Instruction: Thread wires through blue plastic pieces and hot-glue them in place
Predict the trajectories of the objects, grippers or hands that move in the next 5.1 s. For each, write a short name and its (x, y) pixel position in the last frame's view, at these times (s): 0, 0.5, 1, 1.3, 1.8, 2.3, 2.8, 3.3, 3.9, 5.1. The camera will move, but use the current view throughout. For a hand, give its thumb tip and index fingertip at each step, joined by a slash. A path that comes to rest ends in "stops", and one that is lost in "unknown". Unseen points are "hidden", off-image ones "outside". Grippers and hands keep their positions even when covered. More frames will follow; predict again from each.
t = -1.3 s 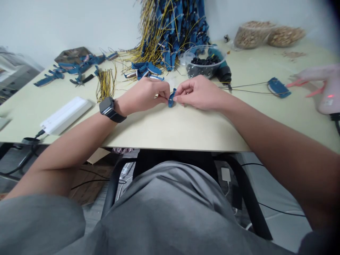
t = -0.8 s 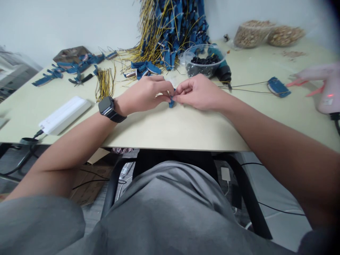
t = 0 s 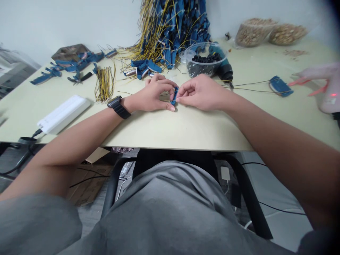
left hand: (179, 113)/(170, 102) (177, 98)/(172, 103) (174, 103)/(171, 103) stops
right hand: (173, 104)/(179, 104) (175, 104)/(178, 105) (174, 107)/(177, 107) (180, 103)/(180, 110) (179, 102)/(178, 109) (177, 103)/(177, 110) (178, 102)/(178, 110) stops

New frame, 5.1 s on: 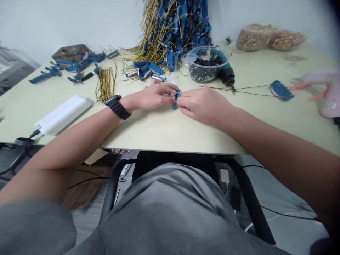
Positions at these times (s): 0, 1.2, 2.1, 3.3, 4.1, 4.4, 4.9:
blue plastic piece with yellow and black wires: (176, 99) (176, 98) (175, 99) (178, 98) (169, 99) (166, 102) (170, 96)
left hand: (175, 103)/(174, 106) (174, 103)/(173, 105) (174, 105)/(174, 104) (184, 114)/(179, 95) (167, 111)/(182, 101) (161, 121)/(179, 103) (168, 117)/(176, 88)
right hand: (182, 105)/(178, 110) (179, 105)/(175, 108) (179, 107)/(179, 113) (179, 100)/(184, 106) (174, 94)/(169, 98) (171, 97)/(167, 100) (174, 91)/(181, 90)

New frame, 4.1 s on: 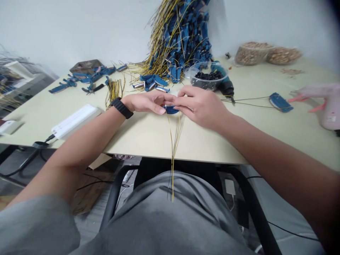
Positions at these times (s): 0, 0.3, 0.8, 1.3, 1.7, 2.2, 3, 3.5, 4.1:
blue plastic piece with yellow and black wires: (172, 109) (169, 112) (173, 106) (175, 107) (177, 106) (178, 103) (178, 107) (178, 107) (176, 104)
left hand: (170, 121)/(184, 110) (164, 130)/(181, 113) (171, 125)/(179, 99) (173, 130)/(178, 100) (176, 129)/(178, 98) (177, 115)/(179, 98) (179, 129)/(180, 99) (181, 129)/(181, 98) (176, 119)/(177, 98)
right hand: (177, 105)/(172, 108) (174, 107)/(170, 110) (177, 102)/(184, 101) (180, 104)/(183, 102) (181, 104)/(184, 102) (180, 104)/(184, 101) (180, 104)/(187, 105) stops

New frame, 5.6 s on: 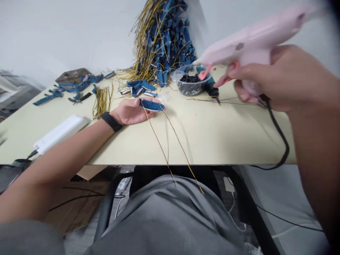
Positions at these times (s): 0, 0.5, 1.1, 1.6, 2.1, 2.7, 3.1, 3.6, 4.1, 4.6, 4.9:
pink hot glue gun: hidden (196, 86) (190, 91) (191, 91) (192, 91) stops

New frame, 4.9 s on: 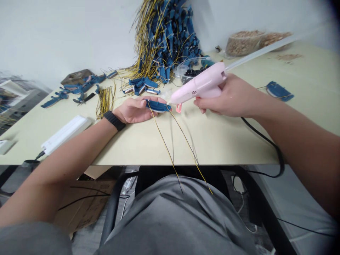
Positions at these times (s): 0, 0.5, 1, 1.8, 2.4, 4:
pink hot glue gun: (202, 83) (200, 83) (192, 82) (195, 67) (186, 77) (187, 78)
left hand: (148, 100)/(164, 104) (151, 101)/(164, 104) (151, 106)/(166, 106) stops
right hand: (195, 105)/(201, 107) (192, 106)/(196, 108) (182, 110)/(195, 106) (180, 100)/(187, 102) (182, 105)/(183, 108) (179, 107)/(188, 109)

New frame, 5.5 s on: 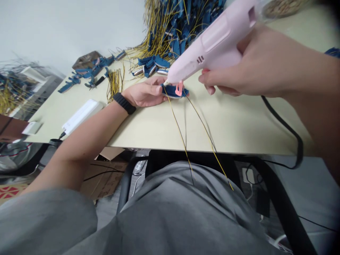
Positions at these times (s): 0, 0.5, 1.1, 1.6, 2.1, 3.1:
right hand: (204, 86)/(211, 86) (199, 87)/(211, 87) (198, 87)/(215, 87) (198, 87)/(214, 87) (199, 87)/(215, 87) (202, 87)/(222, 83)

